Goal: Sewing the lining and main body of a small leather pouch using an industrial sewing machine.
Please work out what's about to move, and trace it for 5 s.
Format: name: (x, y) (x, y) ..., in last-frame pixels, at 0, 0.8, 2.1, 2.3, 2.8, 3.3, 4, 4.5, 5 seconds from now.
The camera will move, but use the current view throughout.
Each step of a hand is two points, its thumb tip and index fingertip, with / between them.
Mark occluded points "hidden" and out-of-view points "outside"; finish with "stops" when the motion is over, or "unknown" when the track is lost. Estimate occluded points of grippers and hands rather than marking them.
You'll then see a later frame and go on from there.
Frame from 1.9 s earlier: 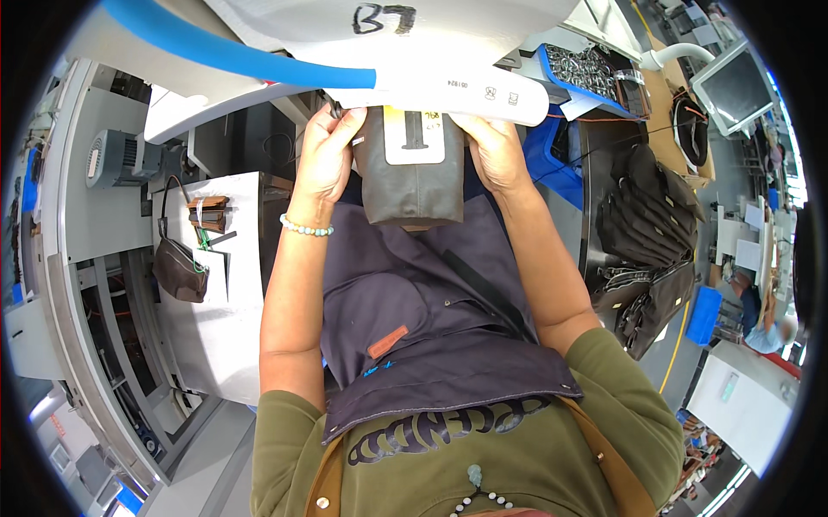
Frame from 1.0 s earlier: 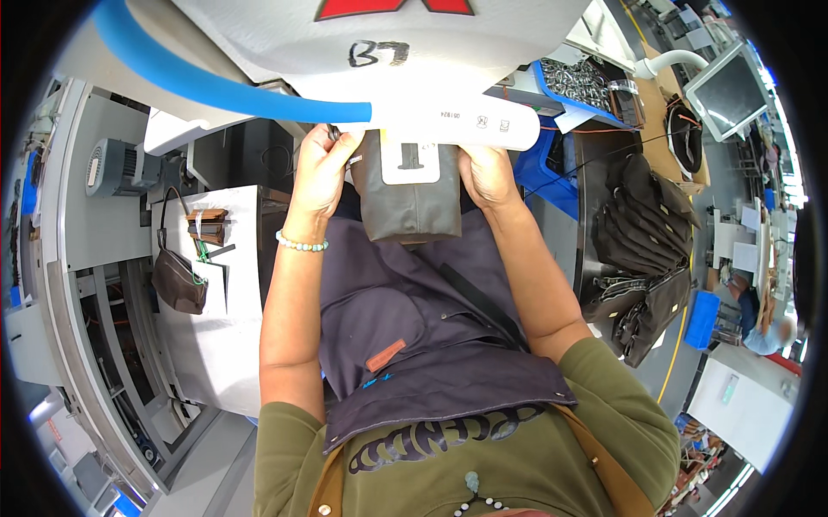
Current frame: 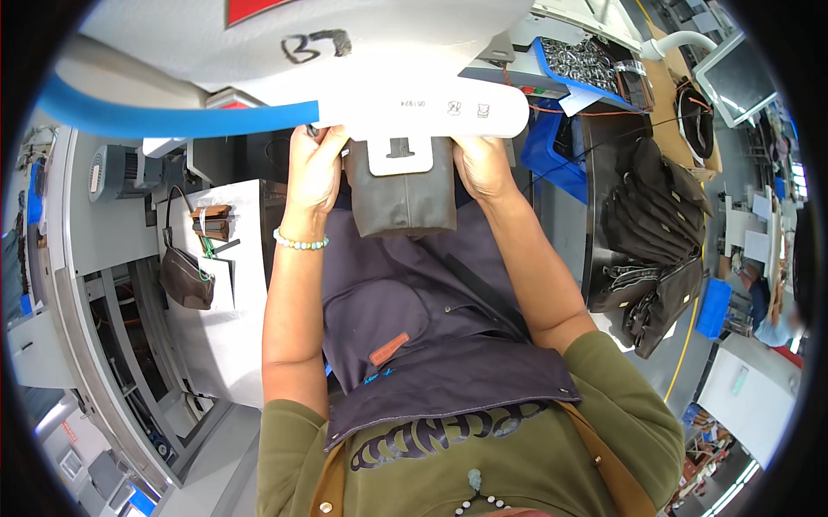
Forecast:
dark brown leather pouch with strap: (402, 191) (402, 183) (408, 198) (408, 198) (400, 173) (408, 183) (464, 194) (502, 126) (497, 133)
left hand: (343, 120)/(344, 103) (346, 105)/(364, 98) (402, 264)/(394, 237) (407, 206)/(393, 161) (315, 134)/(338, 114) (339, 182)/(372, 174) (392, 153)/(298, 134) (369, 99)/(314, 86) (377, 106)/(322, 85)
right hand: (443, 114)/(423, 100) (444, 103)/(423, 92) (467, 168)/(469, 119) (469, 166)/(462, 126) (455, 133)/(436, 120) (417, 190)/(406, 181) (549, 126)/(478, 98) (460, 140)/(452, 123) (436, 151)/(431, 131)

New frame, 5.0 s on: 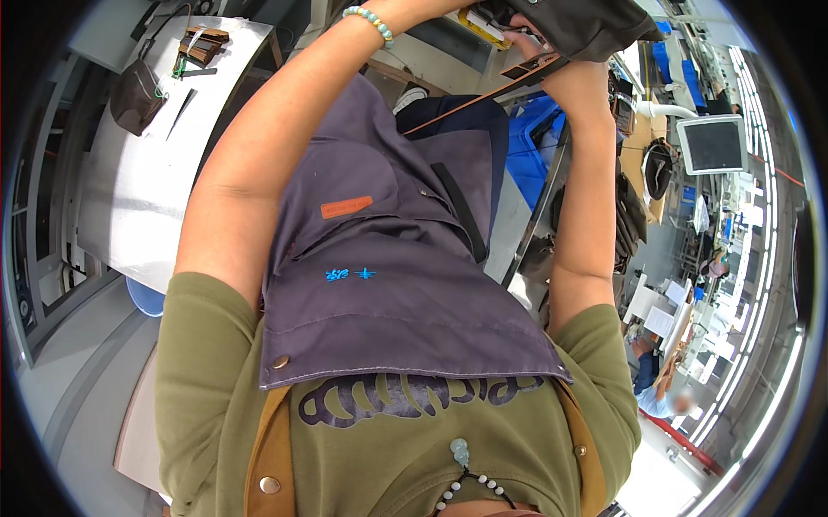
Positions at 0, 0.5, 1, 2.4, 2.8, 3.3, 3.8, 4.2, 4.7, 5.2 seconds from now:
dark brown leather pouch with strap: (582, 26) (580, 22) (573, 22) (474, 32) (474, 32) (474, 32) (450, 48) (456, 43) (496, 38) (490, 39)
left hand: outside outside outside (454, 58)/(465, 47) (739, 248)/(724, 327) outside outside/(427, 7) outside (471, 30)/(491, 11) (488, 72)/(488, 6)
right hand: (513, 30)/(517, 19) (525, 33)/(521, 23) (532, 44)/(515, 28) (489, 97)/(487, 83) (539, 20)/(542, 7) (519, 2)/outside (503, 1)/outside (500, 18)/(505, 4) (506, 21)/(501, 6) (491, 5)/(491, 5)

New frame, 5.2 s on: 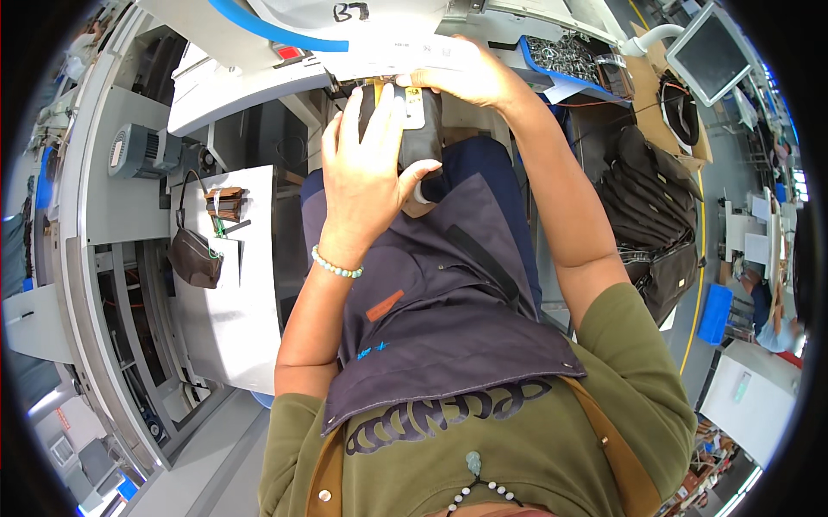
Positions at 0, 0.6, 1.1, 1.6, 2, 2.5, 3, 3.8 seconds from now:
dark brown leather pouch with strap: (417, 137) (424, 136) (429, 129) (430, 131) (431, 128) (430, 133) stops
left hand: (438, 164)/(396, 101) (444, 160)/(414, 98) (456, 165)/(420, 104) (458, 167)/(422, 100) (458, 167)/(425, 101) (459, 172)/(417, 107) stops
right hand: (404, 85)/(409, 78) (393, 72)/(402, 79) (407, 77)/(393, 64) (418, 75)/(412, 65) (409, 71)/(412, 73) (421, 88)/(407, 72) stops

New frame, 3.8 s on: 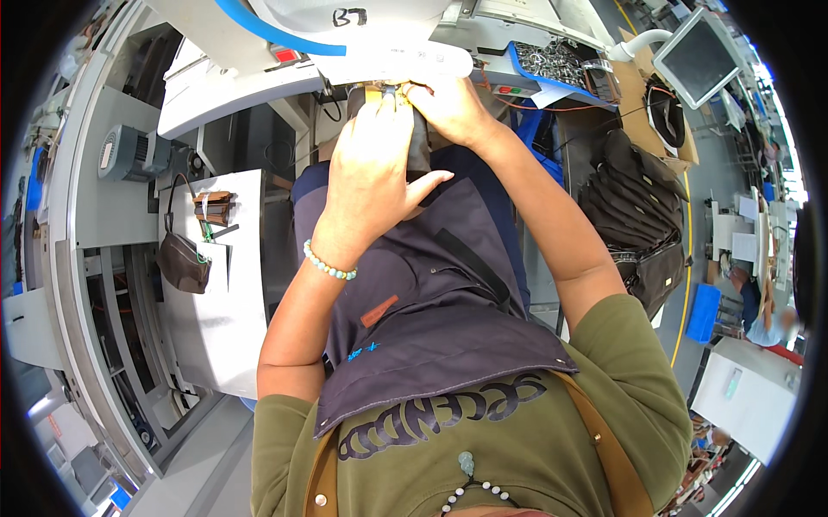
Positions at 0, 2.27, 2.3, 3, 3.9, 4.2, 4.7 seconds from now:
dark brown leather pouch with strap: (419, 140) (401, 129) (403, 129) (386, 131) (386, 142) stops
left hand: (443, 177)/(409, 107) (383, 135)/(379, 107) (386, 134)/(382, 106) (429, 157)/(416, 112) (384, 154)/(356, 114) (381, 152)/(354, 115) (379, 150)/(359, 117)
right hand: (407, 90)/(393, 75) outside outside (420, 81)/(415, 66) (404, 90)/(387, 80) (397, 92)/(387, 83) (405, 89)/(390, 79)

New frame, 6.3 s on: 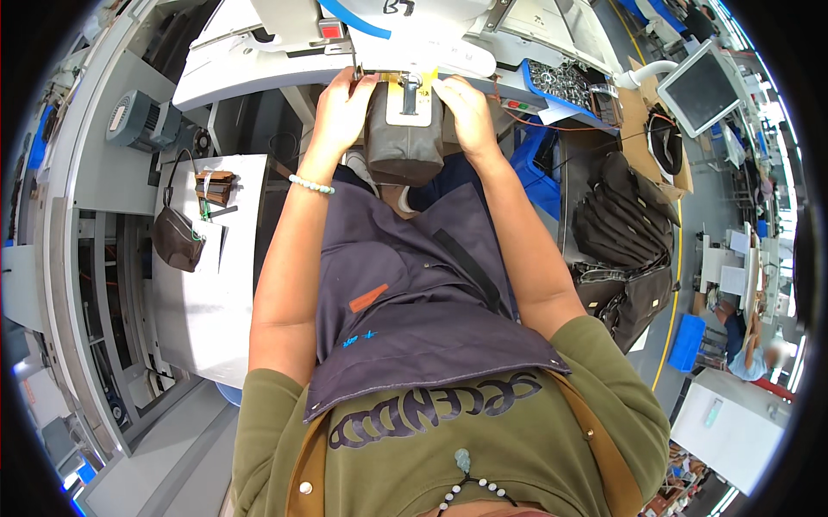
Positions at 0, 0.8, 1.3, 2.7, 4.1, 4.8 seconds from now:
dark brown leather pouch with strap: (406, 136) (385, 209) (354, 183) (369, 181) (400, 207) (416, 210)
left hand: (374, 76)/(369, 73) (365, 180)/(340, 187) (335, 174)/(317, 184) (374, 174)/(359, 186) (392, 212)/(374, 215) (446, 253)/(450, 232)
right hand: (437, 86)/(434, 93) (426, 167)/(427, 174) (465, 87)/(467, 68) (381, 132)/(371, 131) (455, 68)/(455, 59) (459, 209)/(467, 195)

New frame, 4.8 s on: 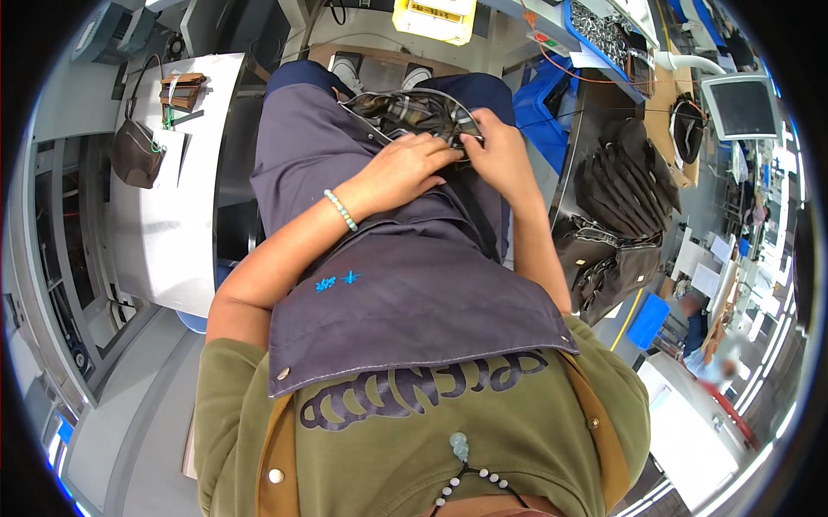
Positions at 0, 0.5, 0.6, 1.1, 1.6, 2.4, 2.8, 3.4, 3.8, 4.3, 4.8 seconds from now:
dark brown leather pouch with strap: (414, 121) (428, 115) (420, 121) (396, 122) (382, 116) (164, 249) (236, 315) (222, 343) (259, 346) (337, 359) hidden
left hand: (441, 177)/(449, 153) (350, 134)/(352, 125) (338, 151)/(339, 139) (316, 160)/(316, 132) (302, 157)/(296, 126) (136, 291)/(133, 285) (226, 331)/(229, 328) (205, 396)/(206, 389) (260, 363)/(264, 358) (358, 366)/(361, 369) (275, 303)/(270, 297)
right hand: (464, 130)/(475, 117) (515, 109)/(501, 90) (505, 105)/(489, 88) (480, 90)/(455, 80) (480, 77)/(443, 74) (439, 98)/(422, 99) (371, 87)/(363, 85) (197, 277)/(195, 261) (259, 150)/(258, 156) (302, 94)/(296, 101) (458, 465)/(387, 458)

